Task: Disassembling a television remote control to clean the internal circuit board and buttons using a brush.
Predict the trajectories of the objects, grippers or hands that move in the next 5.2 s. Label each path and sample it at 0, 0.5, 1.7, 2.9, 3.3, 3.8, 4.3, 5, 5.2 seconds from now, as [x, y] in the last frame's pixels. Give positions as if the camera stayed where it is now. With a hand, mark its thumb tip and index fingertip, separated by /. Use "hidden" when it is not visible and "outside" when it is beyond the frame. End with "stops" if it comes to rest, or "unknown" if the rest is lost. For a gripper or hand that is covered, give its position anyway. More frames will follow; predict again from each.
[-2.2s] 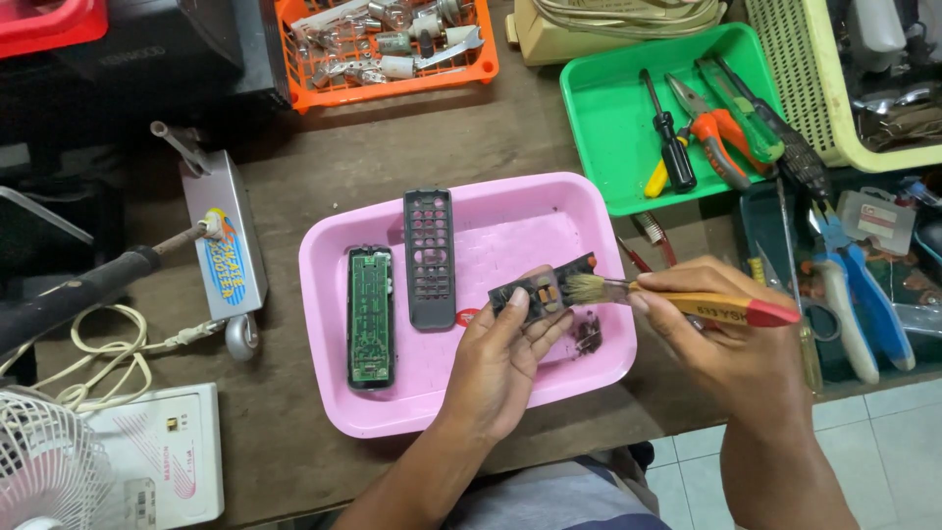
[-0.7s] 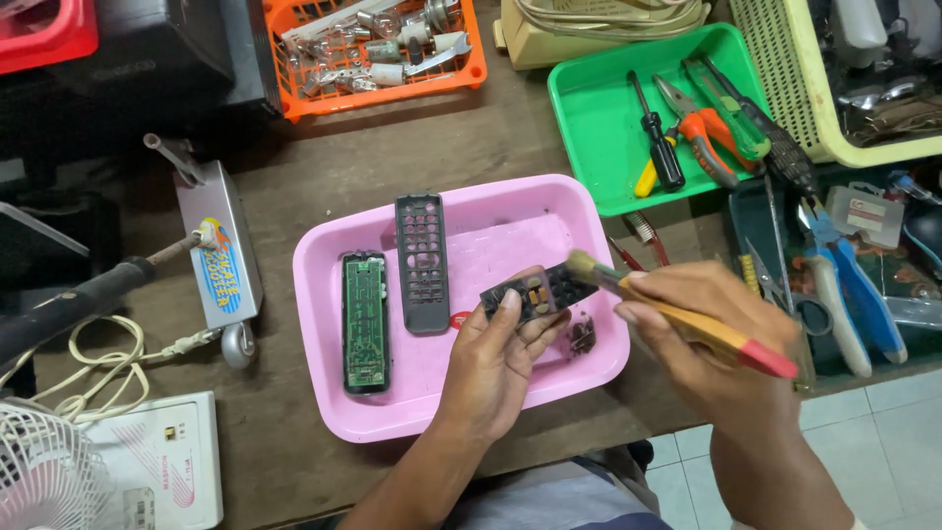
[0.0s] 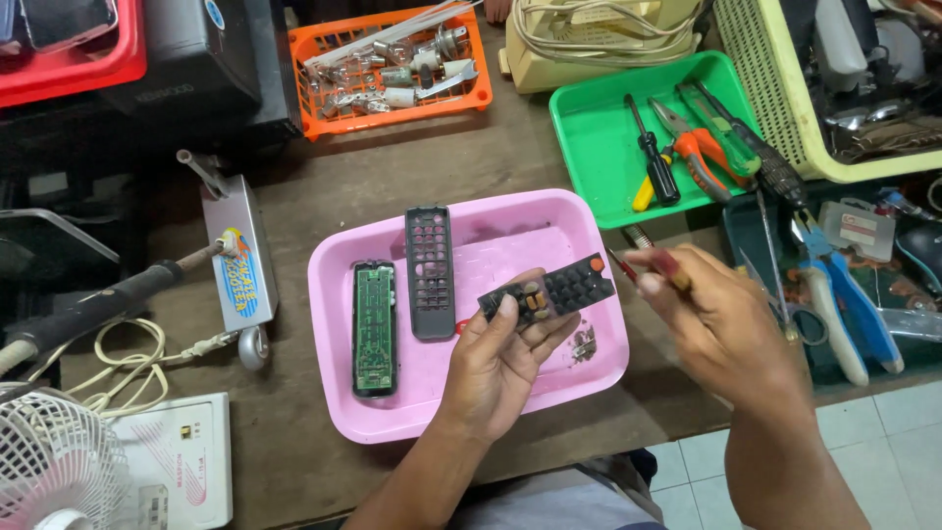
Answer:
black rubber remote keypad: [545, 294] [539, 293] [454, 269] [445, 269] [438, 270] [426, 276] stops
wooden paintbrush with red tip: [652, 261] [636, 282] [616, 218] [556, 243] [603, 326] [517, 268] [539, 274] [568, 277] [529, 248]
left hand: [510, 301]/[538, 271] [508, 306]/[527, 268] [437, 248]/[495, 257] [439, 261]/[458, 221] [429, 259]/[449, 220] [418, 261]/[437, 222] stops
right hand: [647, 281]/[629, 262] [615, 293]/[613, 293] [594, 223]/[598, 229] [551, 264]/[531, 238] [594, 344]/[579, 320] [514, 287]/[490, 271] [530, 294]/[511, 274] [557, 298]/[536, 278] [526, 265]/[509, 252]

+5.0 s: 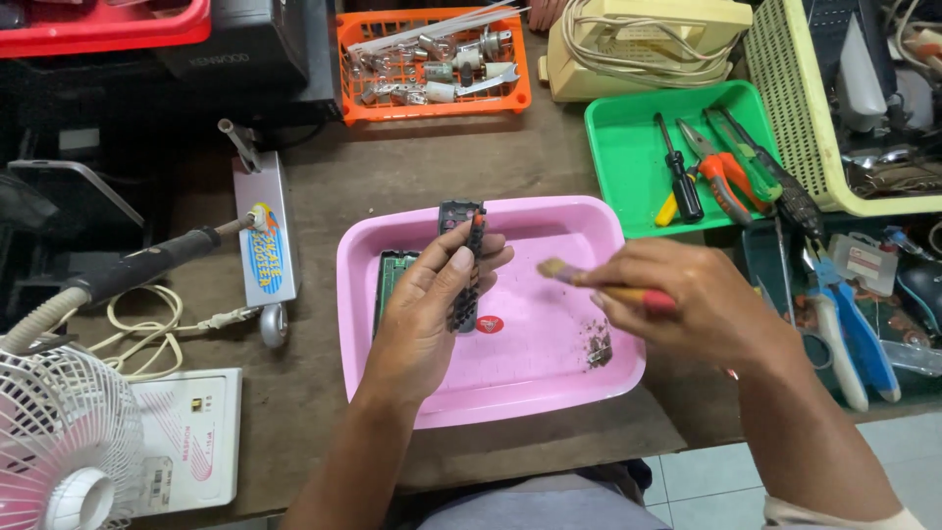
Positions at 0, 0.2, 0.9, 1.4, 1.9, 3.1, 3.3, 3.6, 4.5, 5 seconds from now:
black rubber remote keypad: [469, 274] [471, 273] [466, 268] [454, 262] [452, 258] [544, 267] [548, 267] [542, 280] [561, 303] [564, 310]
wooden paintbrush with red tip: [606, 286] [565, 256] [589, 307] [530, 356] [642, 327] [678, 304] [684, 306] [695, 309] [768, 319] [691, 297]
left hand: [464, 255]/[481, 225] [464, 255]/[481, 223] [458, 253]/[476, 223] [446, 247]/[465, 213] [443, 243]/[466, 213] [521, 236]/[575, 233] [526, 237]/[577, 229] [528, 250]/[565, 245] [558, 317]/[589, 273] [564, 321]/[595, 278]
right hand: [594, 305]/[574, 284] [562, 272]/[545, 258] [590, 331]/[574, 312] [538, 371]/[513, 367] [640, 352]/[614, 332] [672, 308]/[678, 297] [684, 301]/[668, 297] [678, 310]/[692, 299] [724, 323]/[735, 291] [643, 295]/[651, 271]

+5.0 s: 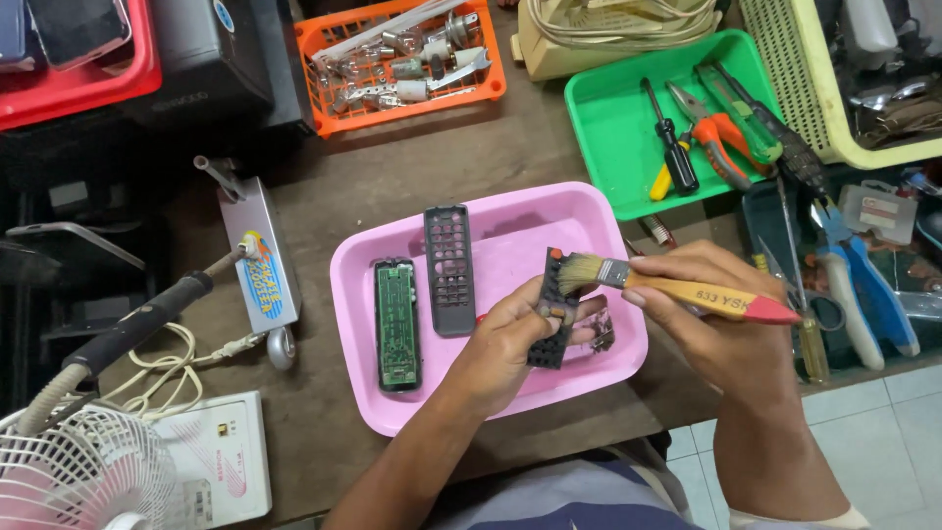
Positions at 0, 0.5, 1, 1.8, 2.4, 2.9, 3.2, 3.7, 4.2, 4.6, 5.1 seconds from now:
wooden paintbrush with red tip: [679, 290] [664, 318] [689, 283] [729, 291] [732, 294] [683, 322] [698, 334] [691, 331] [676, 345] [680, 338] [645, 328]
left hand: [556, 320]/[585, 271] [566, 326]/[596, 282] [566, 326]/[590, 279] [555, 293]/[589, 271] [536, 262]/[592, 257] [539, 262]/[587, 257] [532, 260]/[590, 261] [526, 263]/[581, 254] [526, 263]/[583, 258] [527, 265]/[583, 257] [538, 273]/[592, 265]
right hand: [630, 291]/[636, 266] [622, 309]/[626, 282] [645, 293]/[646, 270] [672, 280]/[686, 256] [679, 280]/[695, 260] [643, 323]/[636, 305] [645, 332]/[642, 311] [642, 345]/[633, 317] [628, 351]/[620, 326] [632, 346]/[624, 323] [607, 343]/[605, 322]

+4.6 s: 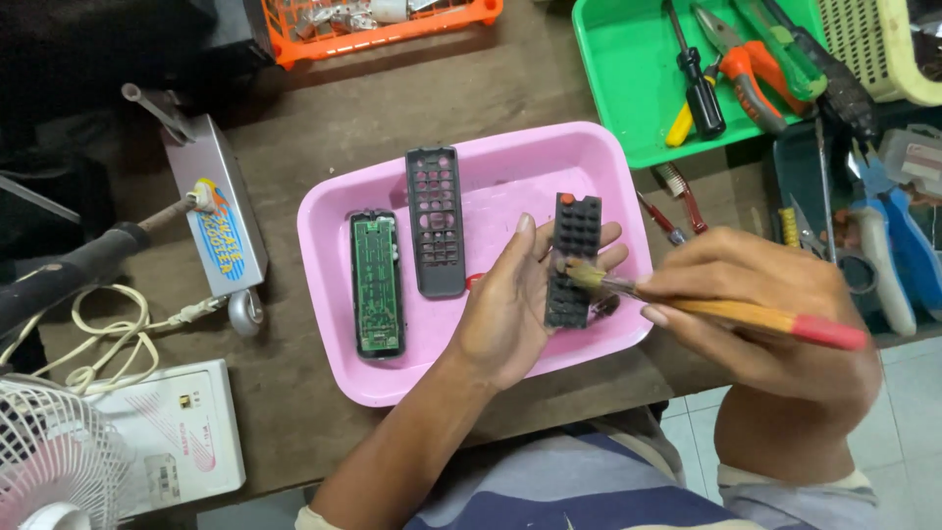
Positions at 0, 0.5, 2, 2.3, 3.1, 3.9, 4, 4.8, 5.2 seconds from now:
black rubber remote keypad: [573, 262] [579, 265] [574, 256] [581, 255] [582, 243] [566, 245] stops
wooden paintbrush with red tip: [714, 306] [671, 294] [628, 282] [615, 283] [671, 290] [720, 261] [738, 267] [733, 309] [723, 301]
left hand: [527, 221]/[592, 212] [540, 230]/[603, 221] [524, 228]/[600, 217] [527, 227]/[598, 213] [565, 248]/[592, 225] [547, 245]/[569, 217] [549, 246]/[570, 218] [553, 248]/[579, 218] [548, 243]/[568, 212]
right hand: [653, 316]/[644, 288] [624, 313]/[622, 288] [584, 313]/[599, 276] [589, 307]/[601, 276] [618, 302]/[636, 274] [662, 263]/[674, 244] [675, 263]/[684, 244] [661, 303]/[660, 278] [658, 300]/[655, 271]

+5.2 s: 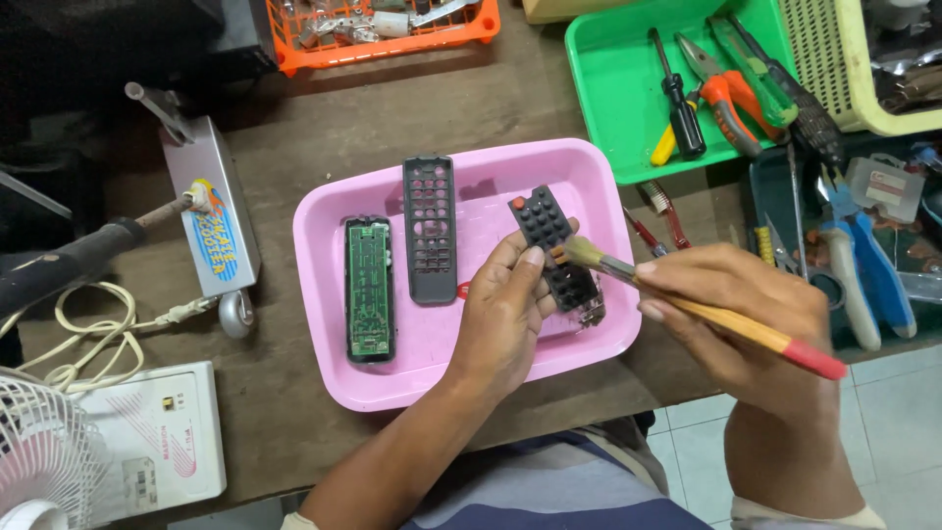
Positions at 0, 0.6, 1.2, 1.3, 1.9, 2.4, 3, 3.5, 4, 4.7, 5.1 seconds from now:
black rubber remote keypad: [555, 249] [554, 252] [553, 240] [549, 244] [482, 223] [449, 241] [459, 247] [480, 243] [532, 250] [569, 252] [558, 291]
wooden paintbrush with red tip: [702, 308] [673, 315] [714, 291] [705, 278] [623, 243] [571, 211] [586, 224] [625, 286] [612, 252] [647, 240] [623, 251]
left hand: [537, 251]/[558, 222] [544, 253]/[558, 229] [548, 249]/[560, 222] [544, 248]/[554, 223] [483, 236]/[489, 221] [445, 253]/[453, 242] [452, 253]/[460, 240] [468, 250]/[478, 238] [512, 257]/[525, 235] [455, 285]/[474, 292] [554, 360]/[563, 241]
right hand: [642, 306]/[639, 279] [626, 308]/[626, 287] [657, 281]/[653, 260] [659, 269]/[657, 253] [593, 245]/[584, 227] [559, 220]/[541, 213] [568, 236]/[556, 231] [604, 306]/[581, 294] [595, 272]/[579, 262] [614, 267]/[604, 281] [596, 286]/[597, 299]

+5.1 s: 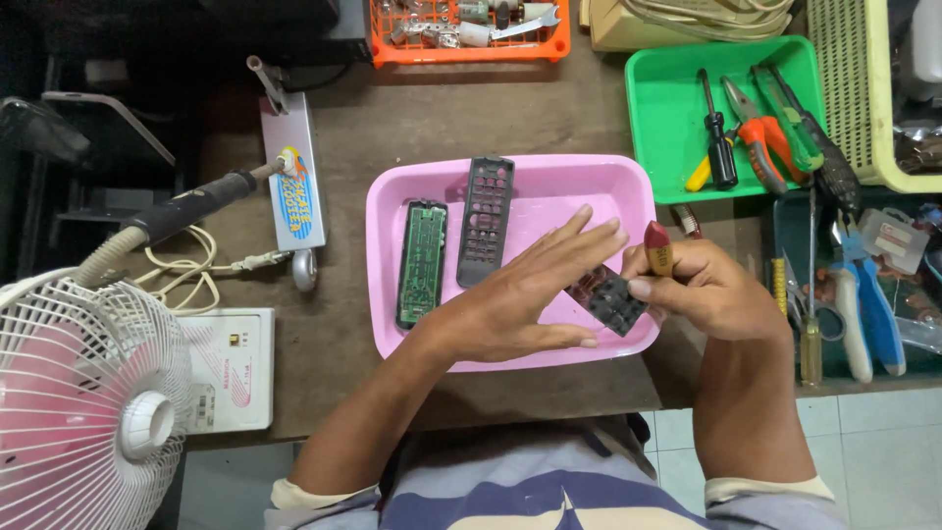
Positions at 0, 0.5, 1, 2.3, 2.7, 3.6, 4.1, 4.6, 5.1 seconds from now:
black rubber remote keypad: [596, 287] [596, 288] [592, 290] [585, 256] [590, 257] [579, 280] [578, 294] [579, 318] [576, 309]
wooden paintbrush with red tip: [659, 259] [659, 243] [728, 206] [687, 257] [703, 265] [691, 258] [742, 285] [728, 339] [736, 334]
left hand: [591, 343]/[616, 241] [598, 317]/[604, 301] [589, 279]/[592, 291] [581, 255]/[608, 249] [585, 252]/[610, 252] [578, 268]/[603, 267] [572, 285]/[592, 287] [593, 302]/[600, 302] [587, 288]/[591, 293]
right hand: [631, 287]/[630, 299] [630, 272]/[626, 279] [694, 205]/[668, 203] [643, 264]/[642, 241] [653, 264]/[652, 243] [657, 260]/[653, 240] [677, 280]/[684, 258] [661, 317]/[672, 297] [665, 312]/[675, 293]

